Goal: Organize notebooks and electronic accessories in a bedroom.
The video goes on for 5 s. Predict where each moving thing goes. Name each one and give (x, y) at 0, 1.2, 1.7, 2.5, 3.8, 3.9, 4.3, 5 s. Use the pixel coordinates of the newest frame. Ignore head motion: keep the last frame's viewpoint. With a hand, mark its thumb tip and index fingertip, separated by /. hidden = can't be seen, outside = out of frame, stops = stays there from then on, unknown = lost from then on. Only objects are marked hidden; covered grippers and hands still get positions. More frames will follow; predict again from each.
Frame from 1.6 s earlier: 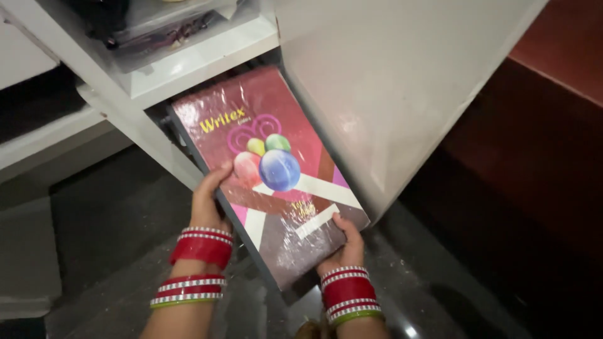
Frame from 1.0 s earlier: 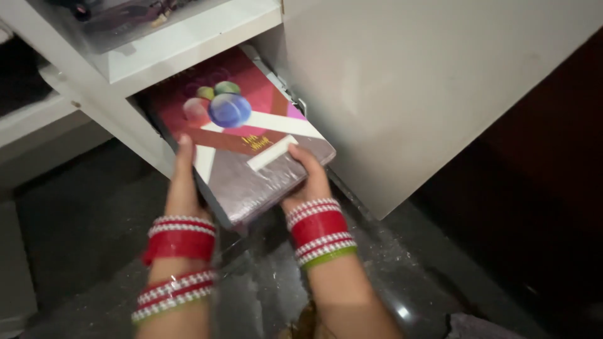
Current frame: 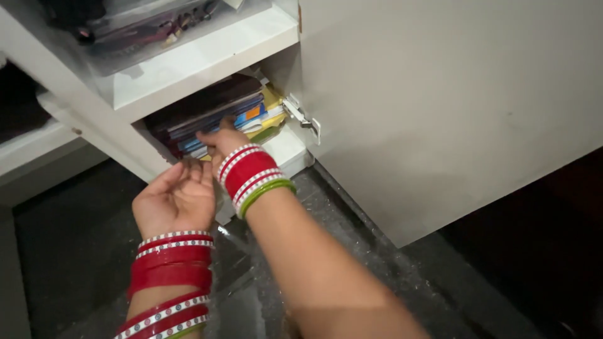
maroon Writex notebook: (203, 111) (110, 151) stops
left hand: (175, 167)/(177, 155) (103, 188)/(152, 167) (150, 204)/(175, 188) (222, 200)/(242, 169) outside outside outside outside
right hand: (201, 132)/(226, 116) (214, 158)/(203, 147) (228, 179)/(220, 168) (303, 177)/(286, 161) outside outside outside outside

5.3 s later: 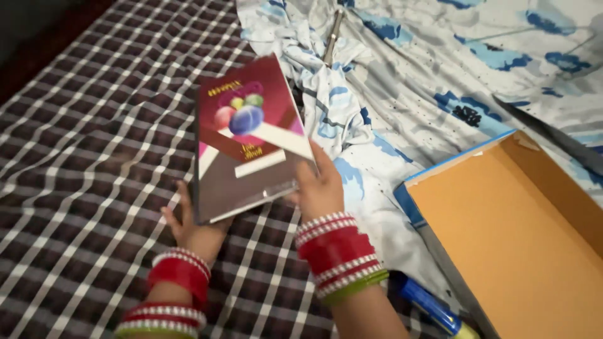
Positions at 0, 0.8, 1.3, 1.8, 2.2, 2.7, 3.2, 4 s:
maroon Writex notebook: (253, 139) outside outside outside outside outside outside outside
left hand: (240, 202)/(222, 177) outside outside outside outside outside outside outside
right hand: (298, 160)/(304, 137) outside outside outside outside outside outside outside

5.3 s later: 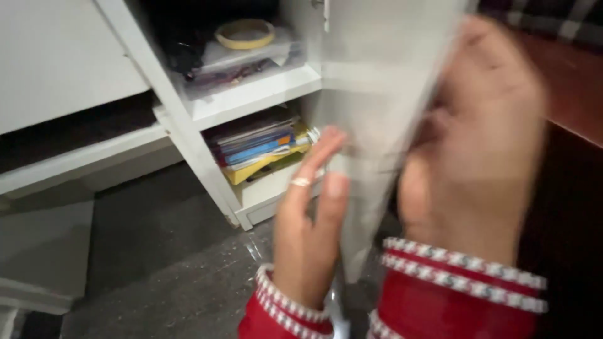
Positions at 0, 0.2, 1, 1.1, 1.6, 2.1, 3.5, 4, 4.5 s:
white cabinet door: (391, 108) (296, 94) (301, 115) (306, 123) (286, 106) (382, 160) hidden hidden hidden
left hand: (329, 173)/(330, 137) (270, 152)/(214, 119) (249, 118)/(212, 114) (256, 121)/(222, 115) (293, 151)/(290, 155) (553, 163)/(521, 159) outside outside outside
right hand: (446, 40)/(428, 19) (298, 76)/(289, 63) (235, 124)/(240, 89) (237, 122)/(248, 94) (381, 115)/(377, 99) outside unknown

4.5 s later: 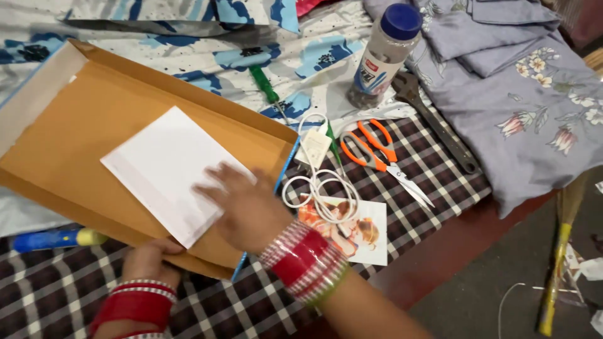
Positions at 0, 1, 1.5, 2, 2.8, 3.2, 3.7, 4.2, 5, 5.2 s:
shallow cardboard box with blue edges: (141, 158) (131, 151) (139, 158) (174, 171) stops
white paper sheet: (179, 174) (201, 151) stops
photo of woman and child: (344, 231) (152, 118) (207, 176) stops
white charger with cable: (314, 149) (314, 149) (314, 149) (312, 136) (382, 173) (345, 210) (338, 226) (545, 10) hidden hidden
left hand: (173, 244)/(168, 221) (150, 229)/(152, 222) (97, 235)/(94, 225) (228, 258)/(190, 232) (297, 162)/(333, 177) (251, 182)/(314, 174) (237, 273)/(285, 257) outside unknown
right hand: (230, 223)/(205, 187) (187, 174)/(158, 156) (298, 187)/(316, 136) (355, 185)/(353, 166) (528, 169)/(504, 151) (370, 208)/(356, 186) (334, 195)/(318, 203) (481, 11)/(472, 11) unknown

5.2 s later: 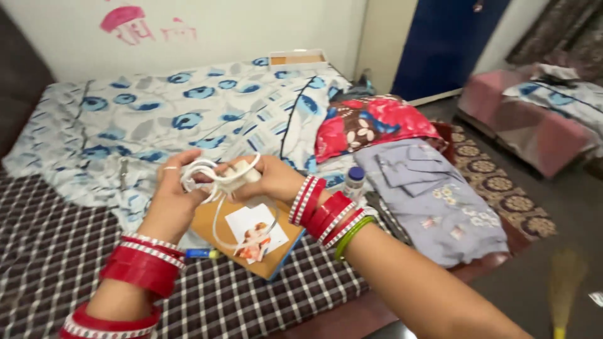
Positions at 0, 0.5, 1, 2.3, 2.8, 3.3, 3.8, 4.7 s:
white charger with cable: (242, 174) (331, 171) (489, 144) outside outside outside outside outside
left hand: (208, 193)/(200, 159) (193, 165)/(195, 156) (213, 160)/(217, 149) (309, 191)/(299, 200) (567, 177)/(564, 161) outside outside outside
right hand: (238, 197)/(220, 171) (329, 188)/(324, 172) (480, 143)/(458, 122) outside outside outside outside outside

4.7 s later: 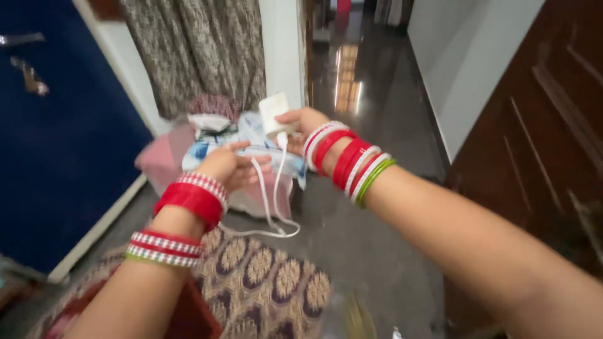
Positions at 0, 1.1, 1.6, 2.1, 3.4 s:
white charger with cable: (276, 115) (253, 52) (192, 17) (127, 19) outside
brown floral curtain: (198, 55) (198, 55) (198, 55) (198, 55) (276, 35)
left hand: (248, 157)/(250, 143) (233, 56)/(244, 72) (201, 9)/(200, 12) (134, 7)/(97, 11) outside
right hand: (279, 117)/(278, 121) (256, 54)/(255, 52) outside outside outside

